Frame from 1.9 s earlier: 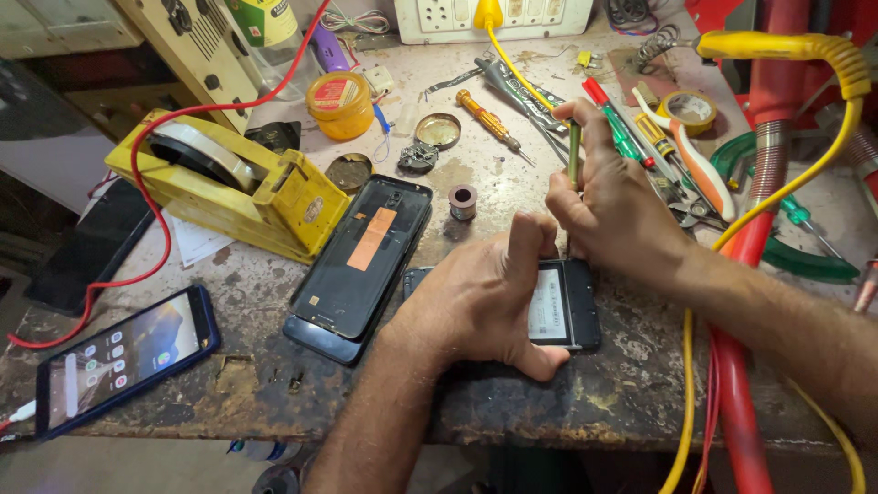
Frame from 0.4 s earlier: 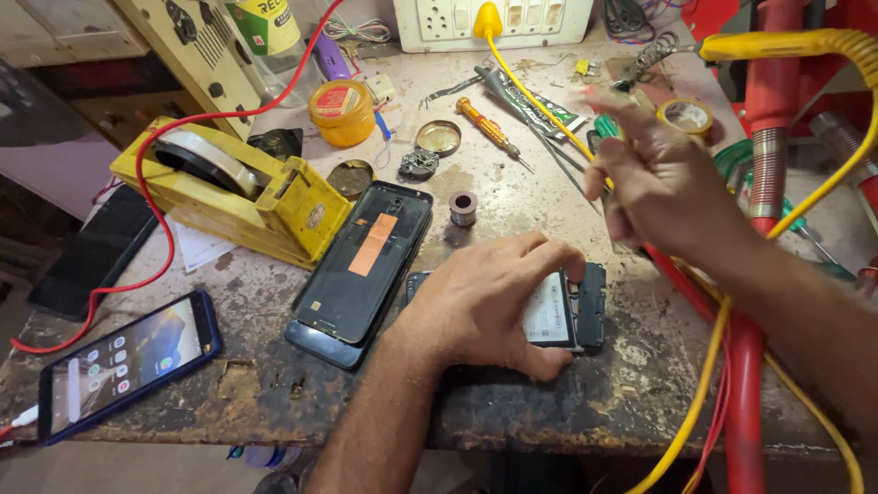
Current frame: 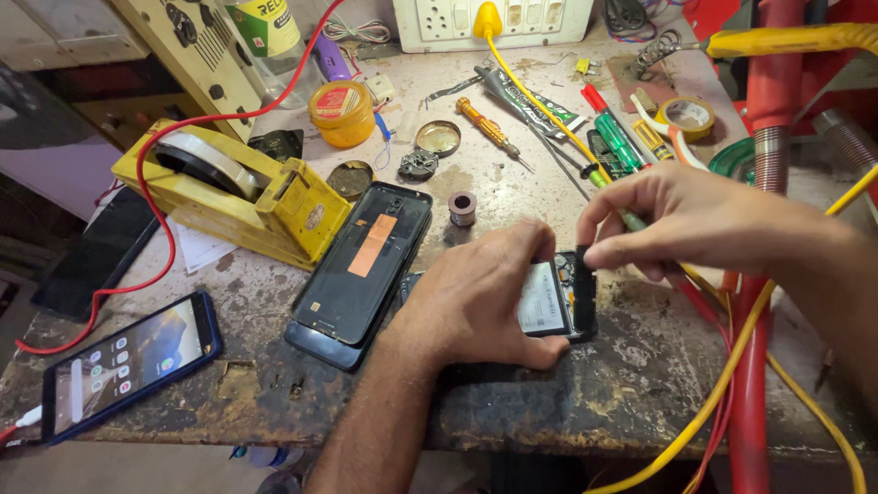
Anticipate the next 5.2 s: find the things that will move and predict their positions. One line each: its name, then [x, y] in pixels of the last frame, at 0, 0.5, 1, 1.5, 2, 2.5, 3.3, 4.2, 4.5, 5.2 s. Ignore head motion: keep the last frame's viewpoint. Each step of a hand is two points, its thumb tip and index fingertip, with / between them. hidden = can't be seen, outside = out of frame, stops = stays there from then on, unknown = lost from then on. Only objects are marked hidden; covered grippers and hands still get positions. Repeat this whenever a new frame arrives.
green precision screwdriver: [624, 215] [650, 158] [626, 208] [627, 211] [623, 212] [625, 223] [620, 220] [577, 224] [577, 231] [573, 234]
black plastic speaker cover: [584, 292] [588, 201] [569, 214] [570, 215] [568, 211] stops
left hand: [556, 351]/[542, 256] [552, 355]/[569, 274] [570, 351]/[580, 265] [571, 353]/[577, 270] [565, 347]/[569, 258] [571, 341]/[552, 258] [565, 334]/[536, 256] [559, 356]/[549, 277] stops
right hand: [601, 261]/[595, 250] [604, 203]/[608, 188] [591, 251]/[584, 233] [597, 245]/[582, 229] [589, 247]/[579, 226] [588, 279]/[591, 265] [580, 268]/[581, 253] [584, 281]/[570, 264] [587, 283]/[562, 270] [585, 282]/[568, 263]

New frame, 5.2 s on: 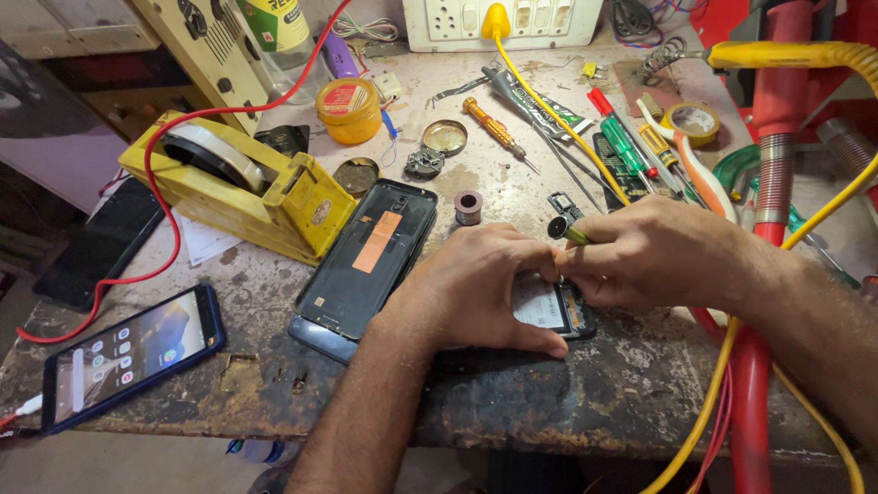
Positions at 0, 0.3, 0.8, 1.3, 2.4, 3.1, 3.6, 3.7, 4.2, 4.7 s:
green precision screwdriver: [576, 237] [589, 229] [601, 223] [617, 204] [597, 217] [616, 184] [604, 232] [602, 233] [606, 220] [604, 217]
left hand: [557, 357]/[546, 280] [559, 359]/[541, 288] [562, 358]/[546, 286] [561, 359]/[545, 287] [564, 359]/[556, 277] [565, 353]/[581, 274] [564, 348]/[566, 266] [567, 348]/[570, 265] [562, 345]/[565, 247] [567, 339]/[568, 234]
right hand: [588, 285]/[571, 266] [584, 285]/[576, 269] [587, 274]/[577, 265] [602, 207]/[587, 195] [585, 219]/[578, 219] [606, 235]/[594, 240] [582, 307]/[603, 301] [590, 306]/[608, 299] [573, 302]/[591, 272] [585, 298]/[598, 269]

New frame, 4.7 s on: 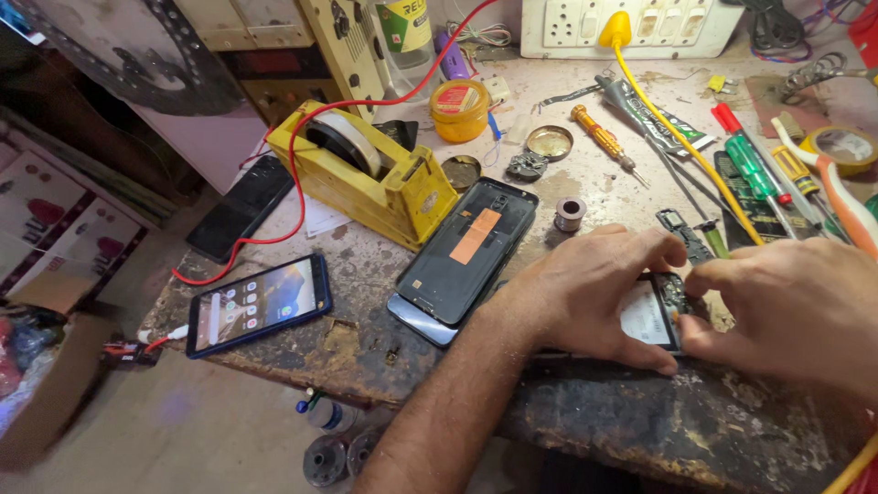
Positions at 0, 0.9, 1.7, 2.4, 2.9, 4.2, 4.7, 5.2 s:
green precision screwdriver: [719, 247] [755, 234] [729, 248] [731, 246] [732, 224] [738, 234] [742, 229] [767, 261]
left hand: [665, 371]/[678, 260] [666, 376]/[670, 301] [663, 375]/[668, 248] [666, 372]/[669, 236] [679, 372]/[680, 266] [699, 369]/[673, 244] [697, 375]/[664, 225] [689, 383]/[667, 204]
right hand: [685, 331]/[703, 303] [731, 250]/[718, 233] [699, 262]/[704, 234] [698, 253]/[711, 236] [702, 260]/[744, 176] [716, 256]/[751, 189] [717, 257]/[749, 182] [758, 284]/[798, 254]

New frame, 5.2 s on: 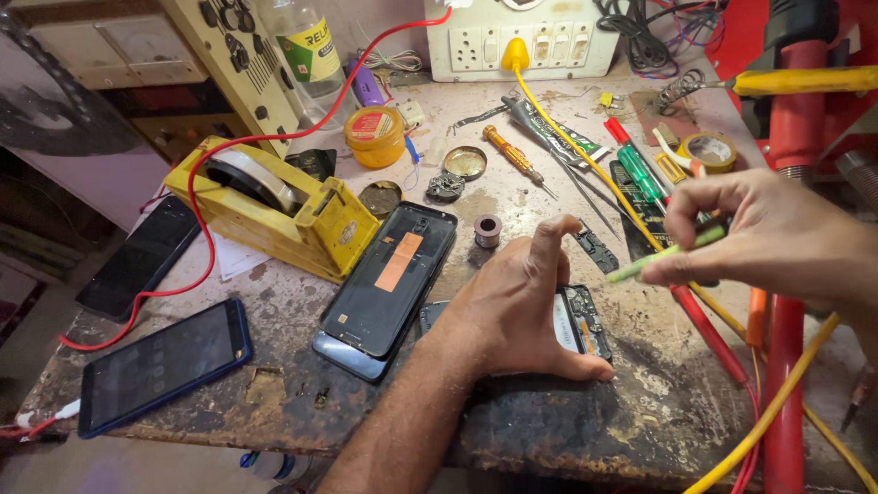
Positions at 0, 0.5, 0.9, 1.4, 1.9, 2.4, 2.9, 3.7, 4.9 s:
green precision screwdriver: [661, 257] [653, 286] [609, 315] [620, 317] [609, 316] [605, 325] [603, 328] [606, 330] [623, 318]
left hand: [606, 380]/[569, 215] [606, 383]/[570, 210] [603, 386]/[568, 208] [594, 380]/[572, 203] [594, 380]/[574, 200] [594, 380]/[574, 200] [594, 384]/[568, 202] [596, 386]/[568, 202] [595, 382]/[599, 278]
right hand: [657, 278]/[684, 248] [657, 317]/[629, 293] [600, 336]/[596, 297] [602, 340]/[602, 307] [595, 338]/[600, 304] [599, 340]/[596, 307] [598, 340]/[596, 299] [599, 348]/[621, 316] [608, 337]/[606, 310]

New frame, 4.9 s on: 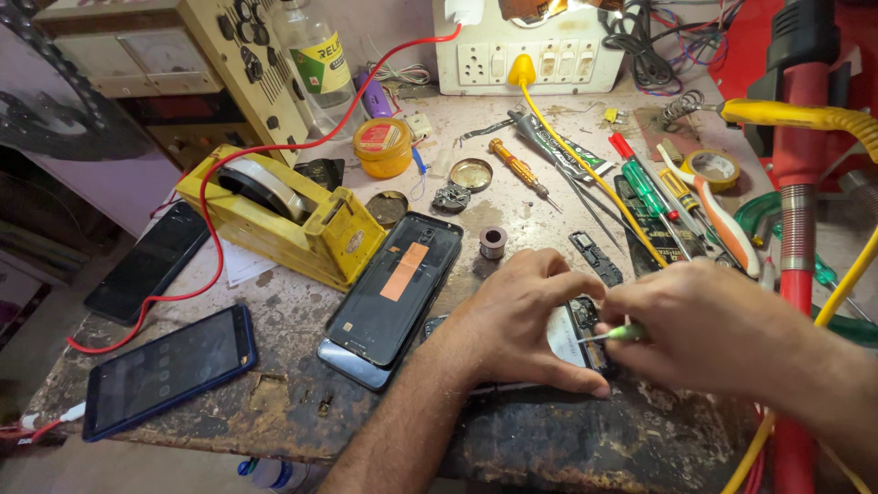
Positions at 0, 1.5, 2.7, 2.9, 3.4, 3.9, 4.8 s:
green precision screwdriver: [626, 333] [652, 321] [636, 260] [648, 238] [652, 264] [639, 259] [617, 251]
opened phone with exposed battery: [546, 340] [545, 357] [526, 365] stops
small charging circuit board: [586, 314] [593, 329] [572, 298] [582, 280] [574, 277] [584, 280] [586, 275]
left hand: [597, 397]/[602, 293] [598, 398]/[603, 331] [556, 305]/[577, 274] [565, 284]/[569, 256] [554, 276]/[560, 244] [564, 281]/[569, 239] [583, 287]/[567, 225]
right hand: [611, 352]/[609, 324] [634, 351]/[607, 331] [635, 285]/[616, 248] [636, 255]/[638, 215] [614, 269]/[603, 248] [590, 294]/[592, 283] [610, 279]/[602, 283]

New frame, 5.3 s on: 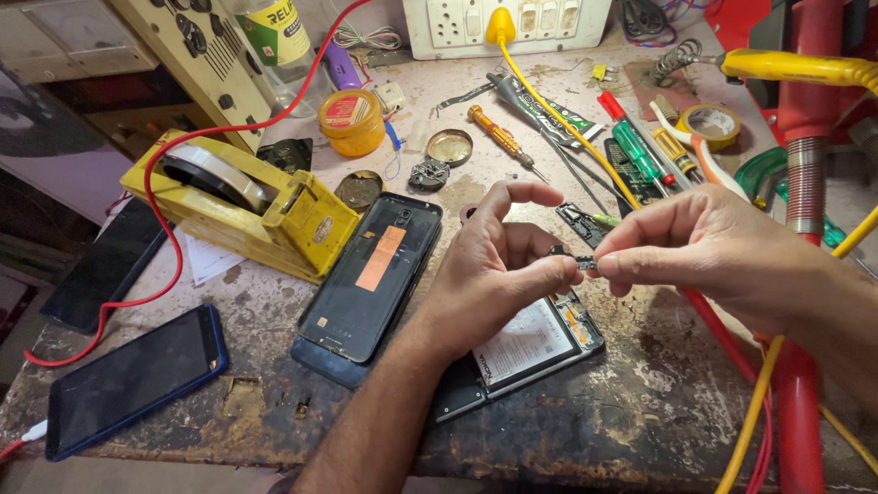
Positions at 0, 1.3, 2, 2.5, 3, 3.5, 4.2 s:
opened phone with exposed battery: [514, 351] [514, 351] [512, 347] [508, 269] [471, 251] stops
small charging circuit board: [576, 261] [585, 237] [620, 206] [615, 204] [575, 250] [578, 289] [581, 289]
left hand: [570, 266]/[557, 202] [552, 231]/[553, 238] [585, 357]/[558, 253] [541, 278]/[496, 182] [563, 265]/[558, 256] [569, 293]/[556, 293] [566, 290]/[564, 294]
right hand: [614, 267]/[603, 264] [616, 232]/[599, 227] [655, 192]/[646, 198] [632, 195]/[638, 197] [590, 239]/[596, 230] unknown

